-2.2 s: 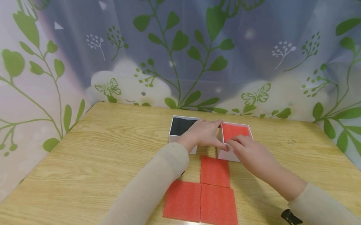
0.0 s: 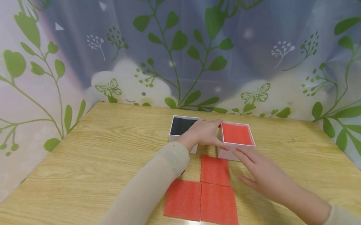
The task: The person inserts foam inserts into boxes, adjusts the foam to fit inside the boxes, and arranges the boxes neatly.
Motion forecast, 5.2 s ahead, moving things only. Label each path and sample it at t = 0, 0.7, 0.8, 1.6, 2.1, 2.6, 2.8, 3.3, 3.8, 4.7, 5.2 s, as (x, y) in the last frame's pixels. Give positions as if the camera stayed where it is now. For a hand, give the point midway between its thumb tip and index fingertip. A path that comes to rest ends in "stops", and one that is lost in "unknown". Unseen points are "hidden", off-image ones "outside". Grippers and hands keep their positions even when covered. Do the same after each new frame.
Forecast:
red foam square: (219, 203) (219, 203) (219, 203) (215, 205) (216, 208) (217, 208) (218, 209) (224, 206) (227, 202) (233, 190) (236, 181)
right hand: (232, 160) (215, 191) (214, 193) (208, 202) (209, 205) (209, 205) (209, 205) (215, 200) (218, 195) (226, 184) (229, 177)

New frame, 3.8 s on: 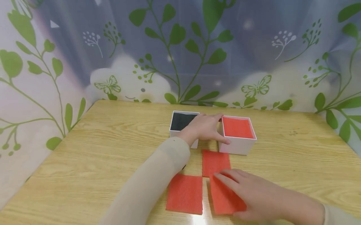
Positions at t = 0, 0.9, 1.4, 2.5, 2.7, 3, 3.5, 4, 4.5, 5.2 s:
red foam square: (227, 196) (233, 185) (237, 176) (242, 155) (243, 149) (242, 145) (240, 140) (239, 134) (238, 132) (238, 130)
right hand: (218, 190) (227, 179) (230, 171) (235, 153) (236, 148) (236, 147) (236, 146) (235, 143) (234, 140) (227, 141)

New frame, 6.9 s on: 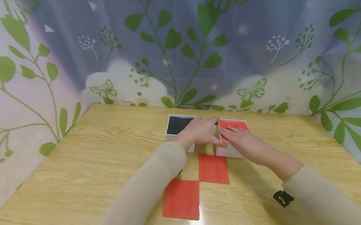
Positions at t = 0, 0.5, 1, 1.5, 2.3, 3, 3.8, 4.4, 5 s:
right hand: (222, 137) (223, 137) (230, 151) (229, 151) (243, 145) (237, 138) (217, 133) (217, 134) (220, 138)

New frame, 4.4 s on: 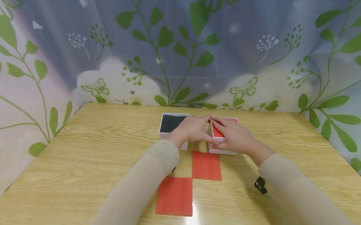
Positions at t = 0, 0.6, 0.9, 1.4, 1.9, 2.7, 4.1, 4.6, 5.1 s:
right hand: (210, 132) (213, 135) (215, 138) (218, 140) (222, 139) (230, 138) (222, 134) (213, 143) (214, 144)

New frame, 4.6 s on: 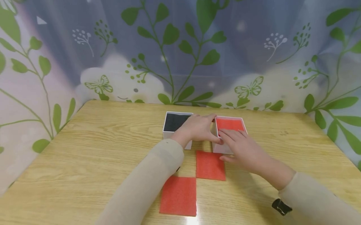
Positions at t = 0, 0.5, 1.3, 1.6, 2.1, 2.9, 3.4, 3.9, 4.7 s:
red foam square: (178, 196) (178, 196) (178, 196) (178, 196) (178, 196) (176, 199) (189, 203) (208, 189) (226, 171)
right hand: (218, 143) (219, 144) (217, 156) (210, 166) (187, 188) (173, 197) (183, 197) (202, 186) (220, 168)

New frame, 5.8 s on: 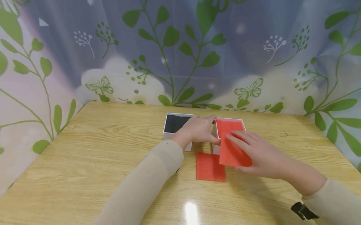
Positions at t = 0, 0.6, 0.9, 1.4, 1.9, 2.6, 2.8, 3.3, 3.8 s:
red foam square: (234, 149) (234, 142) (233, 138) (232, 133) (232, 132) (232, 132) (232, 131) stops
right hand: (229, 150) (230, 149) (229, 147) (229, 142) (228, 140) (229, 143) (228, 141) (228, 139) (228, 138)

